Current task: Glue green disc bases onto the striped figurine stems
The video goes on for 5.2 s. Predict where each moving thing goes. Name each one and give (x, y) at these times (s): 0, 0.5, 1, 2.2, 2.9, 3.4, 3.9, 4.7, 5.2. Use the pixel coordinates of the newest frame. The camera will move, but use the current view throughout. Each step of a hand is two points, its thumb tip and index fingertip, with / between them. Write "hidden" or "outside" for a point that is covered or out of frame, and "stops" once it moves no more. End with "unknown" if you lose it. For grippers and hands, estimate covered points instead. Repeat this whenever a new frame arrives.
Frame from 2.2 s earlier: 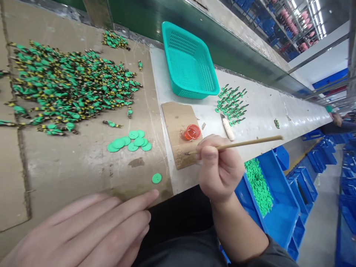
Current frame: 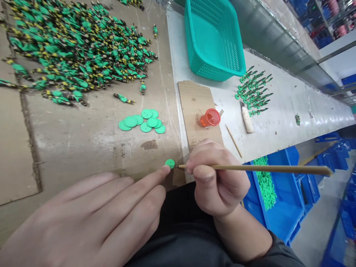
wooden glue applicator stick: (253, 168) (248, 162) (248, 162) (243, 155) (261, 165) (245, 189) (207, 164) (226, 169) (196, 176)
green disc base: (170, 163) (170, 163) (170, 163) (170, 163) (170, 163) (170, 163) (170, 163) (170, 163) (180, 169)
left hand: (149, 220)/(164, 197) (148, 219)/(164, 198) (150, 215)/(167, 196) (155, 222)/(168, 197) (162, 223)/(170, 198) unknown
right hand: (199, 169)/(185, 174) (196, 166)/(183, 170) (196, 168)/(184, 172) (198, 164)/(187, 170) (211, 165)/(197, 166) (207, 166)/(194, 158) (184, 159)/(183, 166) (201, 169)/(201, 169) (178, 169)/(180, 178)

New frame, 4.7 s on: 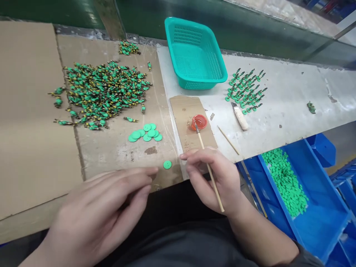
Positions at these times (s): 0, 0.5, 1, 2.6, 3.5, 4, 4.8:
wooden glue applicator stick: (209, 165) (186, 173) (184, 173) (194, 178) (220, 136) (217, 140) (171, 123)
right hand: (189, 166)/(184, 165) (171, 168)/(171, 174) (175, 168)/(171, 170) (188, 175)/(173, 170) (202, 156)/(219, 148) (202, 158)/(213, 151) (174, 151)/(173, 160)

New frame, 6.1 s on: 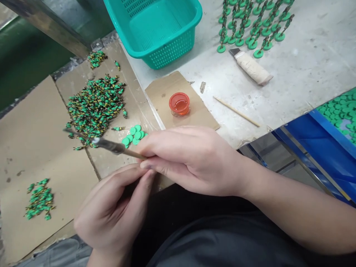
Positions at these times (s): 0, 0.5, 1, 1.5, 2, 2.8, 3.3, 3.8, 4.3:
wooden glue applicator stick: (114, 147) (105, 164) (116, 150) (104, 176) (210, 128) (194, 159) (194, 161) stops
green disc base: hidden hidden hidden hidden (157, 165) hidden hidden hidden outside
green striped figurine: hidden hidden hidden hidden (149, 167) hidden hidden hidden outside
left hand: (151, 174)/(150, 168) (151, 172)/(148, 171) (152, 171)/(151, 168) (150, 172)/(148, 174) (142, 171)/(142, 168) unknown
right hand: (139, 171)/(135, 180) (147, 165)/(126, 166) (146, 165)/(123, 167) (151, 165)/(122, 170) (178, 160)/(173, 166) (175, 178)/(191, 170) (175, 177)/(191, 168) (176, 173)/(190, 173) (186, 179)/(193, 177)

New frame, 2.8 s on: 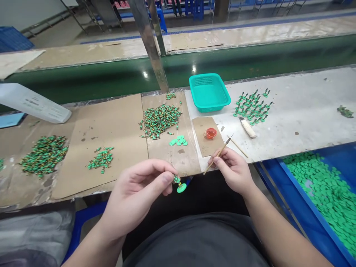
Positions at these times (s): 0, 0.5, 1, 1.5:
green disc base: (181, 188) (180, 190) (192, 163) (248, 104)
green striped figurine: (177, 179) (175, 182) (187, 157) (249, 99)
left hand: (178, 174)/(175, 178) (178, 173)/(172, 181) (190, 146)/(181, 160) (256, 98)/(241, 100)

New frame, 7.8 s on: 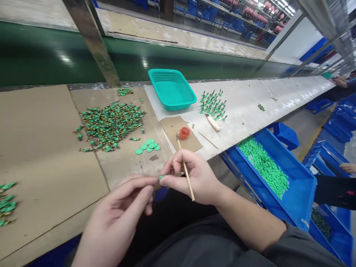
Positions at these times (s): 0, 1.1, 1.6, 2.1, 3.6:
wooden glue applicator stick: (186, 169) (186, 177) (188, 183) (191, 190) (194, 153)
green striped figurine: (161, 178) hidden hidden hidden (87, 197)
right hand: (152, 186)/(177, 174) (151, 184)/(161, 178) unknown

